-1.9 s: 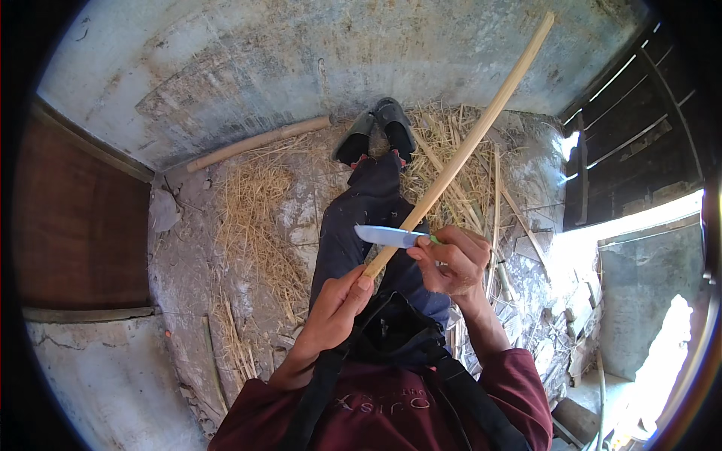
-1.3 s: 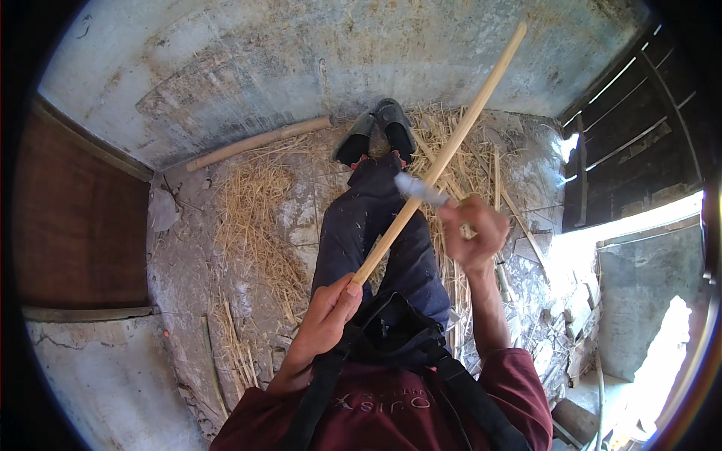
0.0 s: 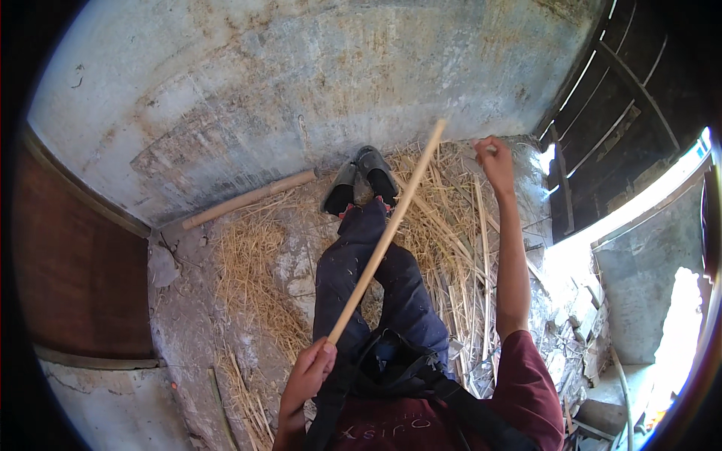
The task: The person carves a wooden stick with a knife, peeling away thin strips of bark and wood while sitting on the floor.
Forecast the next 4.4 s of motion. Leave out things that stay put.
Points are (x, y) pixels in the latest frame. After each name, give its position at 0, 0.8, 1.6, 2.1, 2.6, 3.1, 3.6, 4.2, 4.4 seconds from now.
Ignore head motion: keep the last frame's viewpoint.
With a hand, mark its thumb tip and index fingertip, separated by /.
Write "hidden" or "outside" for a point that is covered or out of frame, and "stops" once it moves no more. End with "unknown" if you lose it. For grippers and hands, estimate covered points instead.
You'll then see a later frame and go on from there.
long pale wooden stick: (391, 228) (405, 164) (413, 174) (422, 173) (424, 178) (427, 180) (422, 181) (430, 189) (429, 188)
green-handled knife: (487, 147) (372, 280) (371, 282) (390, 258) (375, 275) (378, 275) (382, 265) (370, 285) (378, 271)
left hand: (330, 344)/(331, 361) (355, 287)/(357, 309) (362, 295)/(370, 312) (369, 300)/(376, 306) (374, 301)/(375, 300) (373, 304)/(371, 305) (368, 306)/(363, 309) (370, 313)/(368, 314) (369, 313)/(368, 316)
right hand: (475, 150)/(481, 155) (379, 290)/(385, 279) (376, 291)/(388, 283) (388, 272)/(402, 269) (379, 287)/(393, 283) (385, 278)/(401, 279) (385, 274)/(399, 271) (380, 288)/(395, 285) (381, 283)/(397, 278)

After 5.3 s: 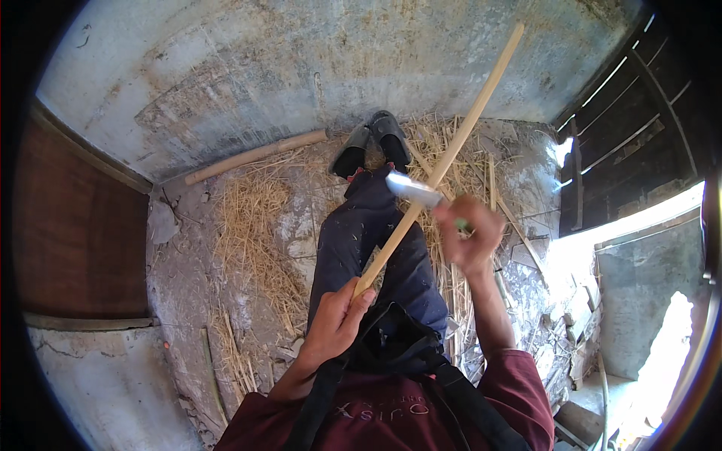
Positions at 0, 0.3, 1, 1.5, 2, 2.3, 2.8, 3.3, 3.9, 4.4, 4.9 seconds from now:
long pale wooden stick: (442, 167) (419, 172) (255, 222) (217, 142) (254, 102) (267, 102) (283, 128) (279, 125) (288, 131) (279, 150) (287, 149)
green-handled knife: (429, 197) (420, 175) (486, 237) (494, 216) (468, 227) (454, 230) (438, 224) (435, 217) (447, 229) (447, 234) (444, 235)
left hand: (369, 291)/(368, 298) (357, 294)/(356, 302) (262, 261)/(269, 277) (202, 82)/(216, 110) (245, 45)/(256, 63) (262, 62)/(273, 78) (281, 86)/(287, 102) (275, 70)/(279, 84) (273, 82)/(285, 100) (289, 187)/(309, 180) (302, 191)/(318, 183)
right hand: (436, 206)/(447, 213) (434, 179)/(444, 188) (478, 236)/(486, 226) (484, 217)/(494, 210) (463, 227)/(473, 218) (447, 234)/(458, 225) (430, 229)/(439, 217) (431, 222)/(440, 209) (438, 231)/(447, 220) (440, 237)/(450, 225) (436, 241)/(448, 228)

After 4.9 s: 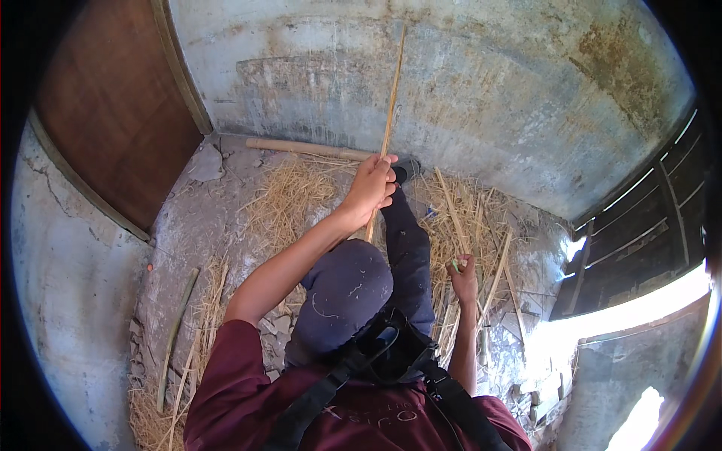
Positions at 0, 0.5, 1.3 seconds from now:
green-handled knife: (456, 263) (452, 269) (447, 243)
left hand: (385, 160)/(396, 162) (377, 156)/(387, 160) (362, 174)/(375, 183)
right hand: (448, 264)/(460, 258) (445, 270)/(455, 264) (437, 242)/(446, 234)

